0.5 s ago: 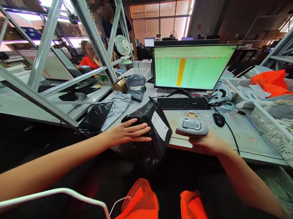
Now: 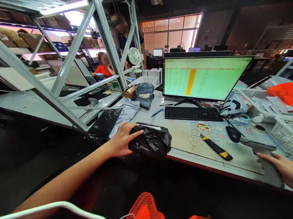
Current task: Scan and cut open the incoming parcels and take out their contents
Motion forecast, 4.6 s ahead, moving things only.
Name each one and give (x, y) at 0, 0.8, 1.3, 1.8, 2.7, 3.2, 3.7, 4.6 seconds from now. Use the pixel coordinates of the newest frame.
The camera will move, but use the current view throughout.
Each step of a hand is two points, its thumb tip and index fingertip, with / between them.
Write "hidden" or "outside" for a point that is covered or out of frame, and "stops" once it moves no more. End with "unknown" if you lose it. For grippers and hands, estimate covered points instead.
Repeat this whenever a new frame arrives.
bulky black plastic mailer bag: (149, 140) (154, 128) (153, 127) (150, 130) (165, 135) (165, 133) (168, 137) (162, 128)
gray barcode scanner: (265, 157) (273, 159) stops
black and yellow utility knife: (217, 148) (217, 148) (217, 148) (211, 143) (173, 136) (224, 134) (215, 144) (215, 144)
left hand: (134, 146)/(143, 132) (159, 124)/(158, 117) (158, 121)/(157, 117) (141, 122)/(139, 124) (154, 129)/(153, 132) (159, 129)/(156, 127) (168, 123)/(162, 127) (153, 154)/(149, 158)
right hand: (257, 154)/(259, 154) (210, 120)/(210, 118) (200, 117)/(203, 114) (213, 147)/(216, 143) (177, 146)/(175, 136) (224, 135)/(225, 131) (167, 138)/(169, 139) (177, 137)/(175, 135)

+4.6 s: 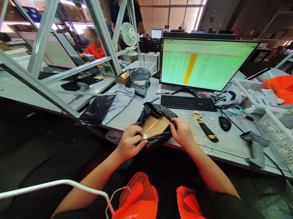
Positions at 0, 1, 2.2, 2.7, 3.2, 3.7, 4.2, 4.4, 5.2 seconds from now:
bulky black plastic mailer bag: (156, 116) (150, 121) (146, 143) (143, 129) (148, 131) (152, 132) (160, 130) stops
brown cardboard box: (155, 127) (159, 124) (154, 128) (146, 137) (146, 132) (152, 116) (150, 112) (150, 111) (151, 109)
black and yellow utility knife: (207, 131) (207, 131) (207, 131) (207, 131) (207, 131) (207, 131) (204, 127) (192, 130) (170, 129)
left hand: (145, 141)/(141, 144) (138, 138)/(136, 140) (140, 122)/(140, 123) (143, 126)/(139, 124) unknown
right hand: (170, 125)/(169, 123) (169, 117)/(170, 119) unknown

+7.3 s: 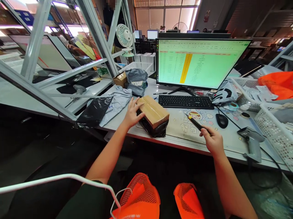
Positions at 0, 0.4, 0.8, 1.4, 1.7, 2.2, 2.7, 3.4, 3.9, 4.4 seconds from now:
bulky black plastic mailer bag: (153, 129) (170, 137) (168, 135) (137, 120) (151, 135) (152, 137) (150, 142) (132, 127) (157, 140) (139, 139)
brown cardboard box: (153, 111) (167, 119) (166, 119) (150, 112) (146, 112) (147, 111) (143, 113) (150, 116) (148, 120) (154, 123)
white and pink product box: hidden hidden hidden hidden hidden hidden hidden (149, 114) (147, 116) (152, 121)
black and yellow utility knife: (198, 125) (175, 125) (202, 125) (195, 130) stops
left hand: (146, 115)/(146, 108) (164, 130)/(161, 121) (163, 128)/(160, 122) (161, 127)/(155, 112) (152, 124)/(151, 116) (149, 124)/(153, 121) (165, 128)/(160, 124) (164, 131)/(156, 131) (142, 147)/(145, 139) (138, 107)/(136, 112)
right hand: (201, 129)/(199, 125) (184, 130)/(180, 124) (207, 130)/(209, 127) (171, 123)/(170, 114) (159, 125)/(157, 117) (155, 121)/(160, 118) (161, 124)/(162, 124) (172, 110)/(171, 117) (174, 112)/(173, 114) (156, 136)/(160, 134)

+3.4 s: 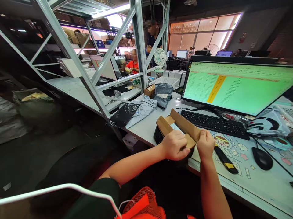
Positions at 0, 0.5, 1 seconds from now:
bulky black plastic mailer bag: (159, 137) (182, 158) (164, 151)
brown cardboard box: (178, 131) (175, 134) (181, 139)
white and pink product box: (177, 128) (175, 130) (179, 137)
left hand: (192, 151)/(183, 148) (169, 161)/(170, 153) (166, 120)/(163, 123)
right hand: (202, 130)/(198, 138) (204, 133)/(201, 134) (184, 154)/(187, 153)

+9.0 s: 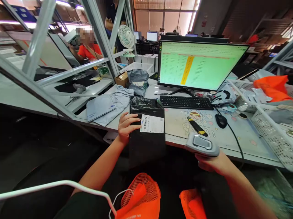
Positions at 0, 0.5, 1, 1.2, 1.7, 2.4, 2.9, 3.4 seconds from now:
gray barcode scanner: hidden (238, 144) (252, 145) stops
black and yellow utility knife: (198, 127) (198, 127) (198, 127) (198, 127) (198, 127) (200, 125) (179, 121) (178, 122)
flat black plastic mailer: (147, 131) (139, 130) (143, 129) (143, 129) (147, 129) (167, 117) (171, 115) (171, 115)
left hand: (138, 126)/(142, 128) (136, 121)/(137, 121) (135, 120)/(137, 116) (134, 120)/(137, 116) (136, 121)/(138, 118) (162, 109)/(162, 109) (163, 111)/(163, 113) (162, 111)/(162, 113)

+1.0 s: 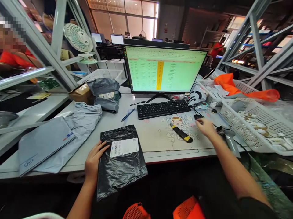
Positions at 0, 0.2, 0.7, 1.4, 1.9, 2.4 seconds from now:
black and yellow utility knife: (182, 134) (182, 134) (182, 134) (186, 134) (165, 141) (163, 142)
flat black plastic mailer: (121, 161) (121, 160) (127, 158) (147, 138) (152, 135) (152, 135)
left hand: (106, 153)/(109, 145) (105, 152)/(109, 145) (108, 153)/(112, 147) (140, 137)/(141, 136) (142, 141)/(142, 142) (141, 141)/(141, 142)
right hand: (197, 117)/(199, 117) (183, 111)/(186, 109) (175, 122)/(176, 118) (193, 145)/(190, 137) (181, 158)/(174, 149) (177, 159)/(170, 149)

